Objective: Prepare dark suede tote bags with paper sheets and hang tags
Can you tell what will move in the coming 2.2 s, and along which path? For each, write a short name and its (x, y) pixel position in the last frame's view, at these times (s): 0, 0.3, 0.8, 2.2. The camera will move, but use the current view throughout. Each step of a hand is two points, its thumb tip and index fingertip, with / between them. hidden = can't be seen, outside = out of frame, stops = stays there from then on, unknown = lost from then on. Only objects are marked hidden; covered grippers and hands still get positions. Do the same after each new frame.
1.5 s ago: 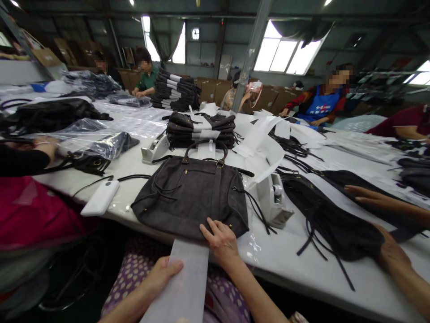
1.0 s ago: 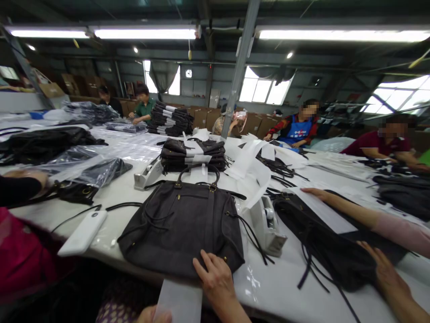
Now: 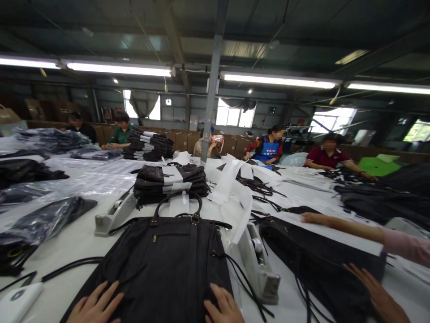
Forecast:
dark suede tote bag: (165, 272) (162, 287) (149, 275) (152, 269)
left hand: (114, 312)/(125, 292) (102, 300)/(105, 277) (79, 253)/(71, 257) (124, 289)/(130, 264)
right hand: (212, 307)/(206, 300) (214, 309)/(206, 296) (230, 264)/(226, 256) (164, 277)/(168, 255)

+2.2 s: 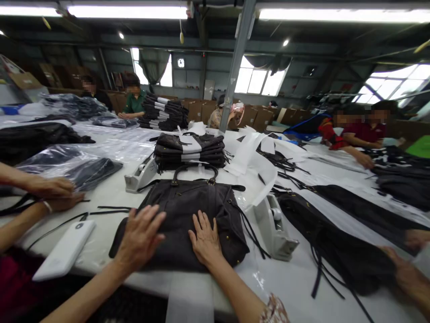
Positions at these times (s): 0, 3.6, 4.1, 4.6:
dark suede tote bag: (180, 223) (207, 208) (198, 217) (205, 214)
left hand: (159, 233)/(161, 216) (223, 184)/(221, 183) unknown

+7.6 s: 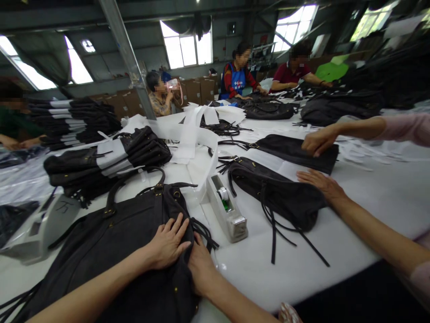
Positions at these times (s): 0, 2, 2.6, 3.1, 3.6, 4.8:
dark suede tote bag: (118, 256) (93, 269) (92, 250) (75, 265) (98, 251) (51, 280)
left hand: (190, 241)/(189, 220) (24, 276)/(43, 275) (30, 246)/(47, 254) (49, 228)/(72, 231) (52, 242)/(63, 235) outside/(27, 316)
right hand: (178, 271)/(169, 248) (63, 246)/(83, 227) (69, 224)/(78, 226) (43, 217)/(67, 212) (83, 225)/(94, 228) outside/(23, 306)

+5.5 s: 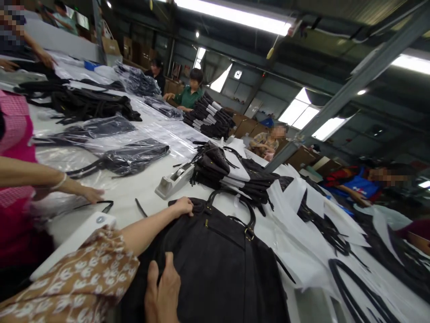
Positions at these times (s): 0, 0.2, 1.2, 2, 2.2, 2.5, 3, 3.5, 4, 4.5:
dark suede tote bag: (208, 274) (208, 272) (196, 268) (204, 260) (203, 259) (203, 260) (207, 262) (206, 272) (213, 266) (215, 265)
left hand: (199, 216)/(196, 209) (192, 211)/(190, 206) (159, 271)/(148, 287) (144, 265)/(141, 267) (125, 234)/(123, 241) (149, 269)/(150, 246) (138, 267)/(150, 258) (143, 261)/(151, 248) (205, 206)/(196, 211) (199, 199)/(190, 209)
right hand: (155, 269)/(166, 254) (169, 263)/(160, 262) (165, 212)/(173, 226) (172, 212)/(169, 224) (175, 211)/(171, 223) (172, 210)/(169, 221) (165, 210)/(165, 219) (184, 209)/(183, 210) (195, 224)/(196, 212) (184, 227)/(188, 214)

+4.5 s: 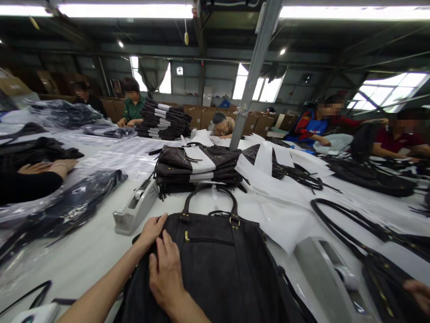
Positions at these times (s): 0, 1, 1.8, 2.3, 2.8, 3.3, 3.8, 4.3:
dark suede tote bag: (205, 278) (204, 289) (207, 289) (204, 288) (199, 288) (208, 296) (200, 311) outside
left hand: (167, 213)/(164, 228) (168, 206)/(164, 216) outside/(115, 305) outside outside (154, 297)/(167, 266) (150, 297)/(151, 268) (151, 300)/(149, 269)
right hand: (152, 259)/(156, 239) (140, 260)/(153, 235) (143, 255)/(154, 232) (145, 250)/(154, 230) (152, 244)/(156, 228) (151, 252)/(157, 231) (183, 268)/(184, 245) (273, 318)/(269, 286)

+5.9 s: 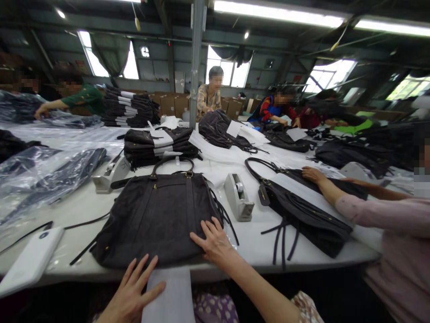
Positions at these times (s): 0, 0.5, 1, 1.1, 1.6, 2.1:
dark suede tote bag: (158, 220) (160, 221) (163, 205) (169, 202) stops
right hand: (202, 256)/(192, 232) (200, 258)/(192, 232) (197, 249)/(193, 233) (193, 254)/(192, 235) (202, 204)/(200, 195) (202, 193)/(204, 181)

